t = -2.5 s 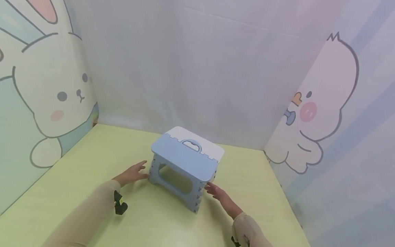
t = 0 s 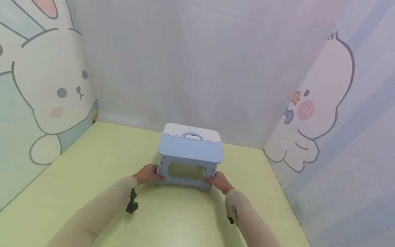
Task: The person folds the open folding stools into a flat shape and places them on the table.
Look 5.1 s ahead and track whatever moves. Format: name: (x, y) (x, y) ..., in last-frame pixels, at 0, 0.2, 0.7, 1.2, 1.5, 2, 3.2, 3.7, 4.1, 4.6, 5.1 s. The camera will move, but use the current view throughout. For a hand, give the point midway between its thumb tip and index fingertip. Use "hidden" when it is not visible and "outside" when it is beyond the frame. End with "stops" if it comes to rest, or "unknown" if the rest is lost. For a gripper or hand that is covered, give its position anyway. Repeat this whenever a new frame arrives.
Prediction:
right hand: (205, 179) (205, 180) (204, 183) (205, 184) (204, 185) (204, 186) stops

